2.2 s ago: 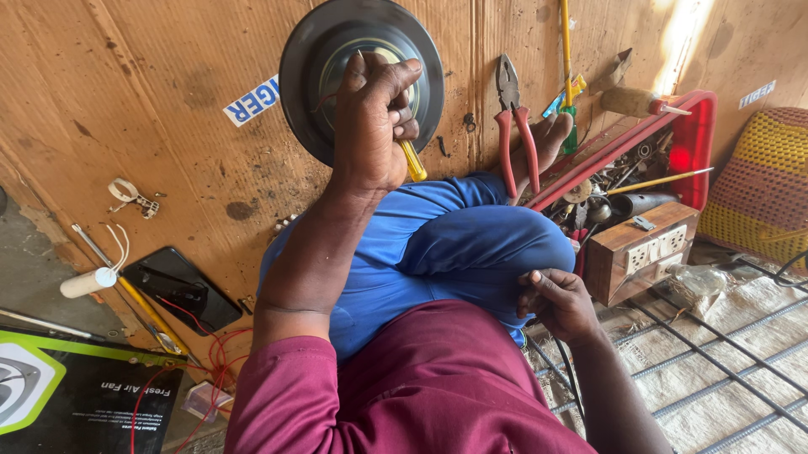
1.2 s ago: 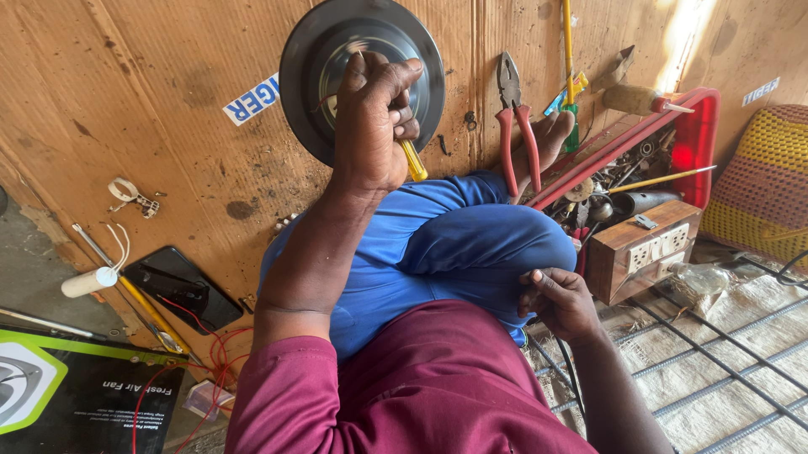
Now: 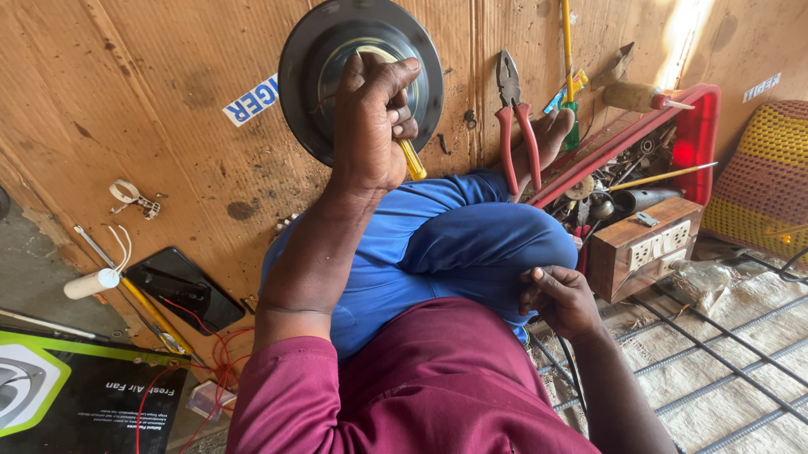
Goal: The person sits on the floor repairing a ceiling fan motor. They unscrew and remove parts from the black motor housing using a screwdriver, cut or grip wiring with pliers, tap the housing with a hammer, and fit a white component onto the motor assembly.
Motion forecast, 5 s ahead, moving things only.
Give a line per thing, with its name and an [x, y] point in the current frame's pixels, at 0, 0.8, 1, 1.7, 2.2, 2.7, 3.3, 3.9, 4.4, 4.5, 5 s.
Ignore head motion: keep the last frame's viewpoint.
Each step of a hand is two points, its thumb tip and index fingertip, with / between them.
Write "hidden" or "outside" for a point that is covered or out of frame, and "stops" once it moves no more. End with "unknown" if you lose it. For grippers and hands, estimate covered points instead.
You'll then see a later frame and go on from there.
black round fan motor housing: [361, 81] [360, 82] [360, 81] [360, 81] [360, 83] [362, 83] [362, 84] [361, 85] [364, 85] [367, 86] [374, 98]
small yellow-handled screwdriver: [410, 155] [410, 156] [410, 155] [410, 155] [412, 155] [413, 156] [416, 158] [415, 158] [418, 161] [419, 162] [421, 170]
red-handled pliers: [514, 115] [514, 115] [514, 115] [514, 115] [514, 115] [513, 112] [475, 131] [480, 138] [444, 126] [451, 119] [491, 73]
left hand: [409, 65]/[378, 82] [409, 64]/[378, 82] [409, 65]/[378, 81] [409, 65]/[379, 82] [413, 67]/[380, 83] [417, 65]/[387, 82] [420, 66]/[387, 84] [418, 67]/[385, 84] [422, 72]/[389, 90] [424, 74]/[391, 92] [432, 84]/[399, 98]
right hand: [542, 273]/[527, 279] [541, 273]/[528, 279] [542, 274]/[528, 279] [540, 274]/[527, 280] [528, 246]/[522, 235] [502, 153]/[524, 129] [485, 174]/[470, 154] [483, 184]/[473, 144] [423, 155]/[436, 151] [427, 149]/[441, 146] [483, 100]/[481, 100]

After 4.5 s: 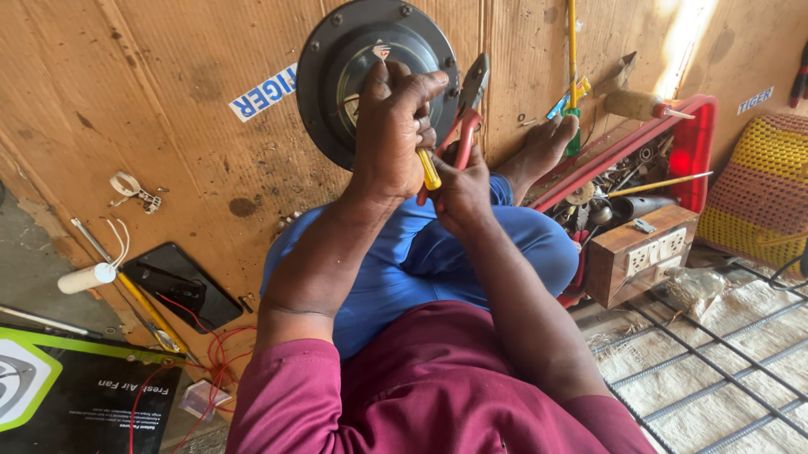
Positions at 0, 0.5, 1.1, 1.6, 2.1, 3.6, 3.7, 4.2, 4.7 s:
black round fan motor housing: [377, 86] [384, 98] [377, 97] [357, 95] [369, 95] [424, 126] [446, 146] [382, 40] [354, 77]
small yellow-handled screwdriver: [427, 164] [429, 172] [424, 167] [407, 160] [416, 161] [475, 219] [482, 236] [435, 106] [413, 134]
red-handled pliers: [463, 121] [507, 77] [493, 143] [519, 132] [511, 153] [508, 137] stops
left hand: [436, 76]/[401, 93] [442, 86]/[409, 99] [432, 85]/[397, 98] [408, 76]/[378, 90] [413, 78]/[383, 92] [481, 150]/[468, 158] [491, 173]/[484, 181] [435, 9]/[422, 27] [416, 49]/[381, 68]
right hand: [431, 151]/[445, 149] [489, 104]/[486, 104] [518, 145]/[481, 162] [533, 128]/[502, 136] [524, 162]/[501, 157] [459, 117]/[463, 90] [427, 118]/[419, 100] [478, 196]/[478, 186] [542, 245]/[536, 234]

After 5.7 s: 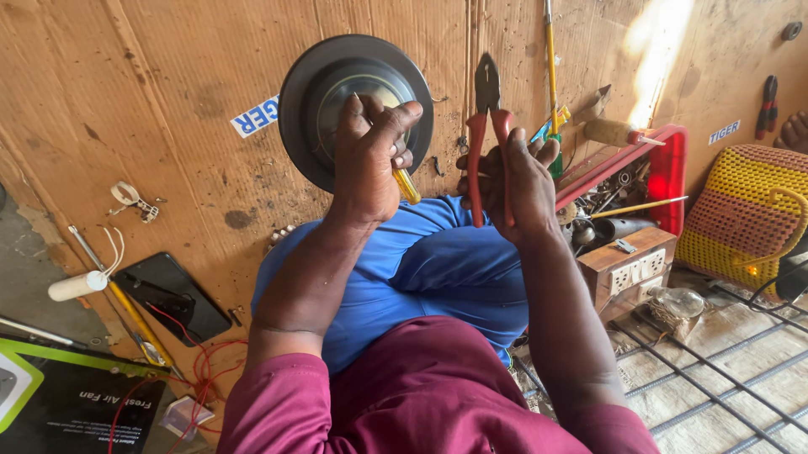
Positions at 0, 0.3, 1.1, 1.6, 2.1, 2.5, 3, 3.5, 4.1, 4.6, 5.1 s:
black round fan motor housing: [356, 115] [356, 117] [351, 116] [336, 118] [347, 117] stops
red-handled pliers: [490, 129] [543, 87] [549, 124] [503, 137] [507, 133] [527, 150] [555, 174] stops
left hand: [410, 108]/[376, 119] [412, 111]/[377, 121] [396, 103]/[365, 118] [384, 100]/[354, 115] [390, 101]/[361, 118] [383, 97]/[355, 113] stops
right hand: [521, 134]/[486, 151] [537, 122]/[499, 129] [565, 128]/[523, 143] [522, 137]/[495, 159] [530, 135]/[502, 161] [524, 174]/[520, 176] [532, 210]/[547, 201] [529, 294]/[527, 313] [523, 293]/[523, 314] stops

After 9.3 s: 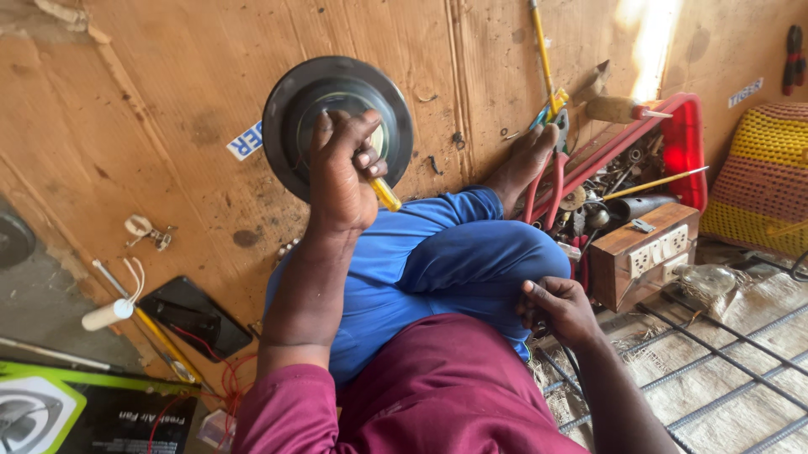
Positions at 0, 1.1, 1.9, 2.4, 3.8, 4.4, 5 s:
black round fan motor housing: [338, 131] [335, 131] [333, 126] [436, 206] hidden hidden hidden
small yellow-handled screwdriver: [381, 189] [357, 170] [350, 159] [459, 267] hidden hidden hidden
left hand: [367, 117]/[344, 132] [336, 110]/[331, 120] [321, 99]/[323, 112] [472, 211]/[461, 198] unknown
right hand: [529, 285]/[530, 303] [504, 273]/[511, 293] [424, 120]/[341, 117] [346, 166]/[347, 164] [404, 140]/[394, 132] [401, 136]/[389, 128] [403, 136]/[390, 125]

